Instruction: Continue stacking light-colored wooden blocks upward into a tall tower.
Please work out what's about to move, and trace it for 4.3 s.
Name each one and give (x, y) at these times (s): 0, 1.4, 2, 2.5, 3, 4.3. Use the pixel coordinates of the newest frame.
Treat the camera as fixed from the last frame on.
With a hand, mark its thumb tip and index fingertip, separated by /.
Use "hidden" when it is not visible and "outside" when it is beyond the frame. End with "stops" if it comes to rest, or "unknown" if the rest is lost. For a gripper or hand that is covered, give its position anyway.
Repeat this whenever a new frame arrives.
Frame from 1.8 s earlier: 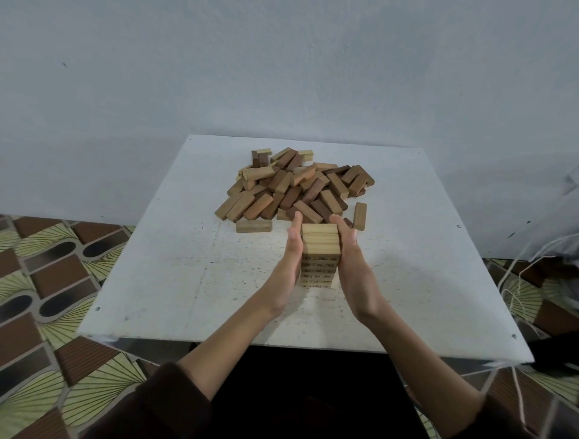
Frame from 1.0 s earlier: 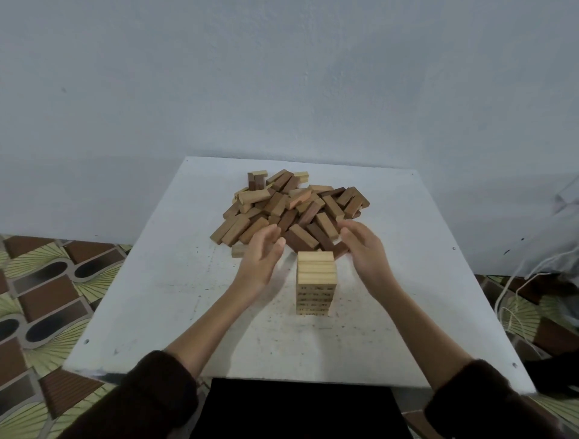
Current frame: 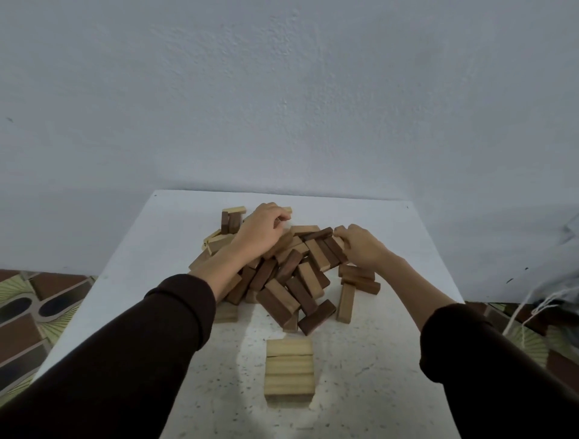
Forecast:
first set of three light wooden blocks: hidden (281, 212) (272, 194) (213, 287) (190, 352) (192, 361)
left hand: (282, 219)/(289, 216) (235, 203)/(238, 201) (268, 191)/(265, 192) (219, 282)/(223, 279) (195, 350)/(195, 345) (190, 382)/(192, 321)
right hand: (349, 245)/(339, 245) (287, 214)/(277, 202) (267, 203)/(277, 194) (220, 276)/(212, 256) (199, 346)/(202, 336) (192, 380)/(187, 325)

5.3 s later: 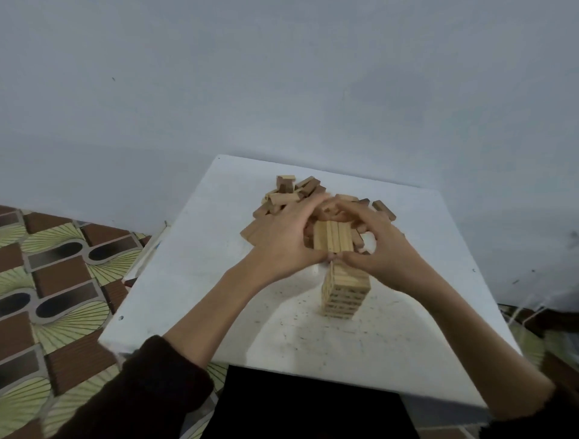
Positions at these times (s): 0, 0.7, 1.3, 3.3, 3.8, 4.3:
first set of three light wooden blocks: (333, 236) (354, 267) stops
left hand: (337, 255)/(330, 193) (361, 290)/(353, 223) (353, 289)/(349, 227) (358, 310)/(328, 240) (364, 291)/(341, 229) (363, 288)/(340, 229)
right hand: (335, 253)/(331, 200) (355, 284)/(360, 230) (357, 287)/(362, 235) (381, 275)/(375, 238) (351, 290)/(371, 231) (350, 289)/(366, 231)

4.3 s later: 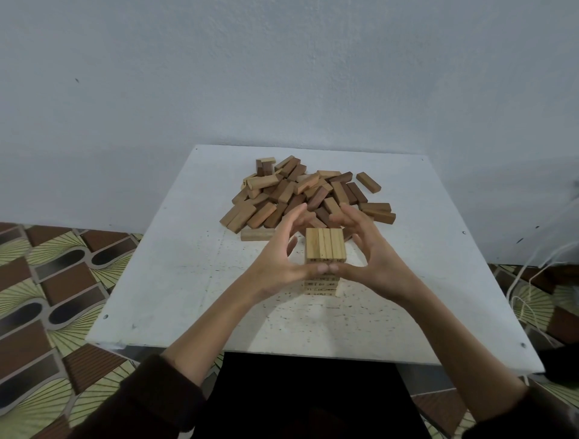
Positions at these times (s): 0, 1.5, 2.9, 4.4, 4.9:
left hand: (332, 262)/(310, 206) (327, 264)/(306, 210) (303, 232)/(313, 214) (252, 173)/(250, 175) (234, 171)/(241, 172)
right hand: (321, 265)/(336, 204) (327, 266)/(340, 206) (354, 228)/(335, 218) (285, 166)/(274, 172) (286, 169)/(284, 164)

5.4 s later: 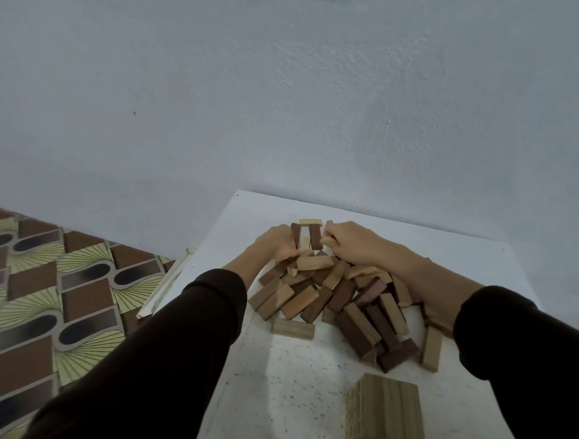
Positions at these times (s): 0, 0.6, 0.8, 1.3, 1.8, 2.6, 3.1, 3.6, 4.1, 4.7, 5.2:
second set of three light wooden blocks: (328, 241) (320, 247) (298, 305) (263, 390) (264, 384) (267, 370) stops
left hand: (299, 250)/(291, 255) (319, 245)/(314, 259) (284, 292)/(298, 303) (259, 359)/(257, 356) (263, 361)/(246, 346) (267, 390)/(254, 324) (261, 388)/(251, 329) (262, 387)/(251, 326) (271, 392)/(261, 325) stops
right hand: (333, 242)/(330, 244) (320, 243)/(324, 246) (308, 305)/(308, 311) (260, 367)/(276, 378) (291, 374)/(288, 344) (271, 385)/(281, 343) (276, 388)/(280, 342) (278, 385)/(282, 339) (279, 386)/(286, 343) stops

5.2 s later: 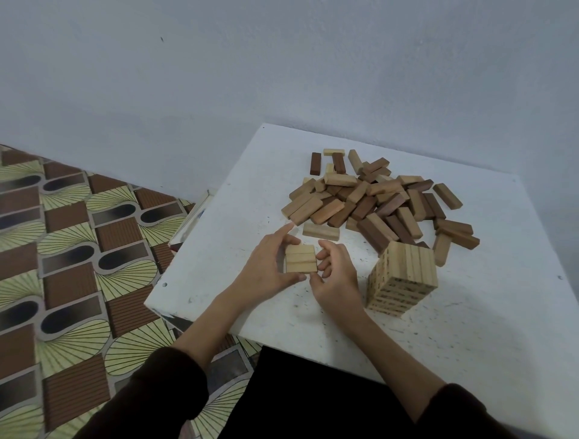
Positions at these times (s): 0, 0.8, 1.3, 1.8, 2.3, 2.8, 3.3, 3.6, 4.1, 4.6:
second set of three light wooden blocks: (300, 259) (328, 203) (421, 251) (420, 257) (418, 258) stops
left hand: (305, 275)/(293, 223) (329, 223)/(316, 160) (424, 272)/(419, 193) (434, 281)/(422, 202) (418, 283)/(407, 208) (433, 295)/(398, 208) (409, 306)/(393, 225) (409, 308)/(389, 226) (407, 307)/(392, 226) (415, 288)/(390, 202)
right hand: (312, 272)/(317, 240) (335, 219)/(329, 168) (425, 274)/(437, 223) (419, 280)/(433, 228) (413, 283)/(424, 224) (406, 286)/(429, 221) (402, 284)/(429, 231) (401, 284)/(427, 231) (391, 284)/(426, 237) (410, 285)/(435, 218)

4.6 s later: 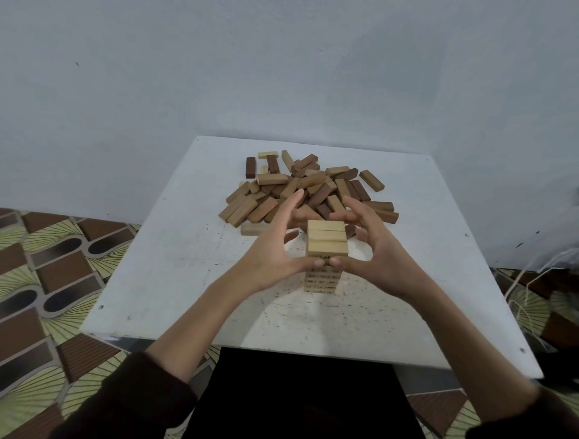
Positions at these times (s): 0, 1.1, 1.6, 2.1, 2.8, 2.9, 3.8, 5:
left hand: (328, 261)/(301, 191) (308, 232)/(307, 210) unknown
right hand: (326, 261)/(341, 198) (351, 231)/(336, 216) unknown

